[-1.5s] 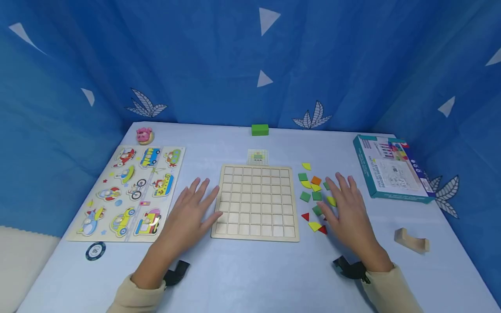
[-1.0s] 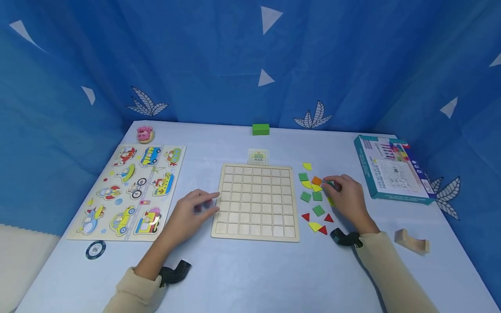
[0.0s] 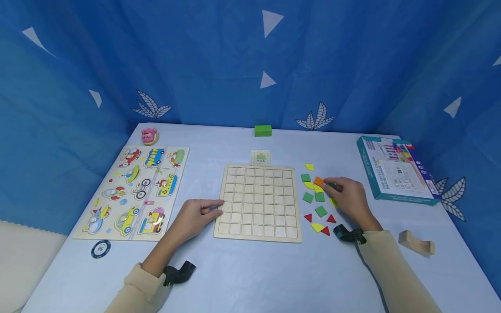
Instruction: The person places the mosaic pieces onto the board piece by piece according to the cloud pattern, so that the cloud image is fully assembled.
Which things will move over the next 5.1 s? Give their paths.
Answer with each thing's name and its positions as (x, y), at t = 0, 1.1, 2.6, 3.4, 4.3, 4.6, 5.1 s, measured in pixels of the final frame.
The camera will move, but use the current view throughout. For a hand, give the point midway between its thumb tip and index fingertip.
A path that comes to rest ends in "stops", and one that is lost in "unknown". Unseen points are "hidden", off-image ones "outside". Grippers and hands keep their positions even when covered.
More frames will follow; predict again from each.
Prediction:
orange square mosaic piece: (319, 182) (317, 181) (291, 176) (260, 176) (258, 180) stops
right hand: (326, 185) (324, 185) (295, 177) (262, 176) (259, 179) (261, 177) (296, 172)

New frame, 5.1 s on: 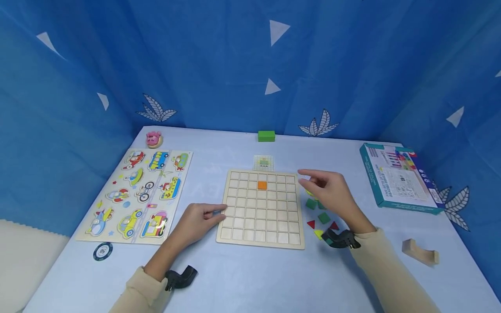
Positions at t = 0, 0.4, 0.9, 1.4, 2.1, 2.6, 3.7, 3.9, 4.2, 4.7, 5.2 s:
yellow quarter-circle mosaic piece: (347, 199) (347, 199) (347, 199) (347, 198) (347, 198) (350, 198) (296, 187) (287, 186) (278, 185) (272, 185) (271, 186)
right hand: (299, 177) (343, 195) (355, 206) (353, 203) (350, 201) (353, 201) (297, 189) (288, 189) (278, 187) (272, 186) (269, 187)

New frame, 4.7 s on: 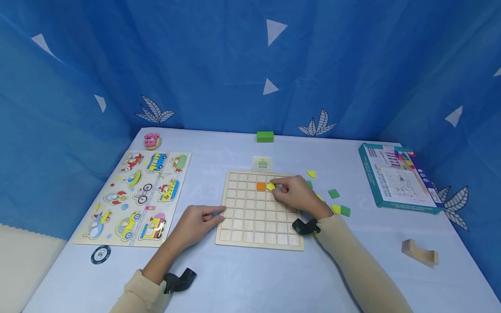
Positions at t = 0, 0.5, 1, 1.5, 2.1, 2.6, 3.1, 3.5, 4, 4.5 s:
right hand: (271, 187) (269, 188) (277, 184) (326, 194) (341, 211) (339, 212) (338, 213) (334, 210) stops

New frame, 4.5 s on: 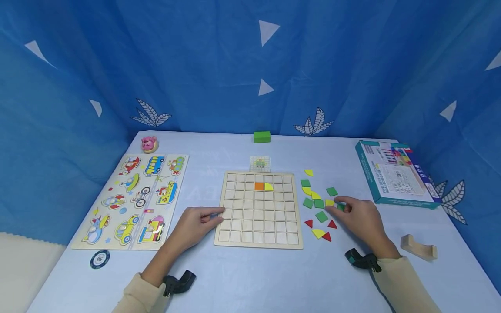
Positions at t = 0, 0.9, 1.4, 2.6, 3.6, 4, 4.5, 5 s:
yellow quarter-circle mosaic piece: (330, 203) (322, 199) (294, 196) (278, 196) stops
right hand: (333, 207) (324, 204) (296, 200) (278, 198) (300, 184) (324, 179) (318, 173) (312, 174)

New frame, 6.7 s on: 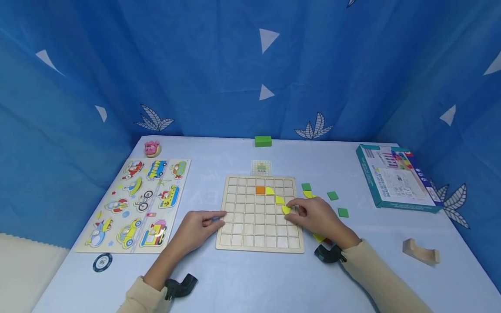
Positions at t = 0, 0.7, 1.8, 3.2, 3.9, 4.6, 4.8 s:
right hand: (286, 216) (283, 215) (285, 215) (284, 211) (283, 208) (314, 194) (322, 194)

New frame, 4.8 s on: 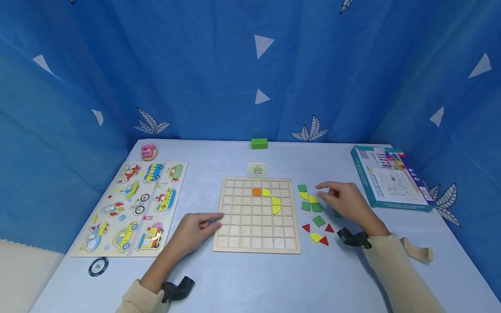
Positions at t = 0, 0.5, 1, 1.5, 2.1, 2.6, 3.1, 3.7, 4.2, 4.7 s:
yellow quarter-circle mosaic piece: (312, 199) (312, 200) (312, 198) (314, 200) (315, 198) (307, 192) (267, 191) (246, 192) stops
right hand: (318, 195) (316, 201) (315, 204) (317, 207) (317, 202) (309, 196) (268, 194) (246, 195) (246, 194) (278, 180)

